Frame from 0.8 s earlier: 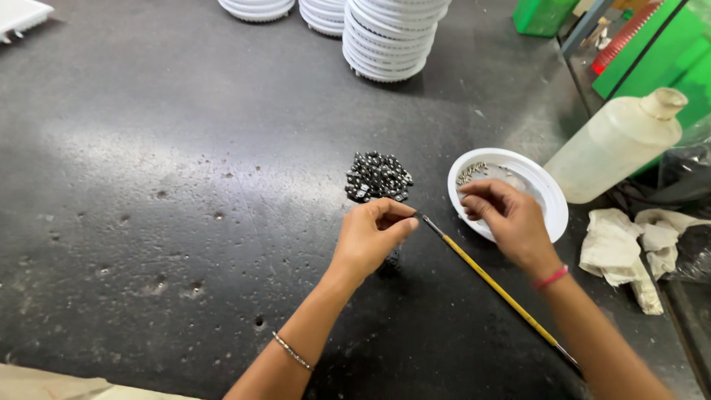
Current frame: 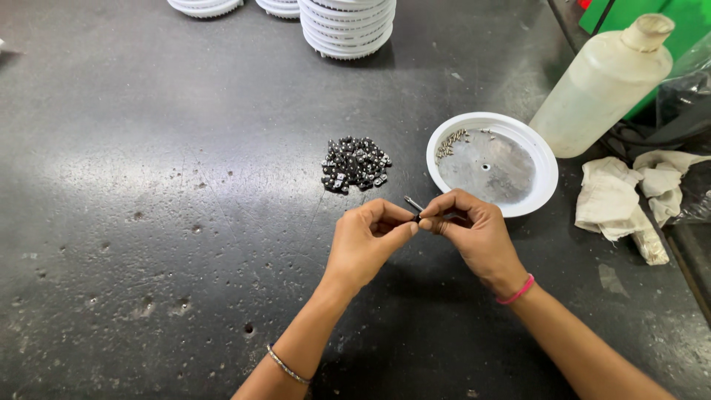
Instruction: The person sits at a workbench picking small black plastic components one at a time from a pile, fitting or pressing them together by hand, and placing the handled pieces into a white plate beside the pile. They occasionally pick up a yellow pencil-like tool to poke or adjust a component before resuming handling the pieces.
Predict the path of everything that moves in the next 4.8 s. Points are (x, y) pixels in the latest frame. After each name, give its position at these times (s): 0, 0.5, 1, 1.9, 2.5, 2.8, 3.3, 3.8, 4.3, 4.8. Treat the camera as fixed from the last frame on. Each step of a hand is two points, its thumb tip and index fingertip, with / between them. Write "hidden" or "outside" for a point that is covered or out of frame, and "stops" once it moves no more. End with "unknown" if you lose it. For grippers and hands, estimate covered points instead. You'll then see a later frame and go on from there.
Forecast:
small black plastic component: (416, 219) (420, 225) (416, 215) (385, 183) (413, 213) (418, 221) (424, 228) (427, 231) hidden hidden
left hand: (413, 226)/(410, 220) (414, 231)/(413, 222) (412, 223)/(411, 214) (383, 193)/(383, 180) (411, 222)/(406, 217) (415, 231)/(410, 225) (421, 236)/(417, 229) (423, 239)/(421, 233) (326, 172)/(314, 153) (323, 166)/(299, 150)
right hand: (427, 222)/(428, 216) (431, 226)/(423, 215) (426, 218)/(420, 212) (437, 142)/(443, 142) (432, 220)/(431, 214) (427, 225)/(428, 218) (435, 229)/(432, 216) (431, 229)/(428, 223) (416, 221)/(412, 210) (414, 218)/(409, 208)

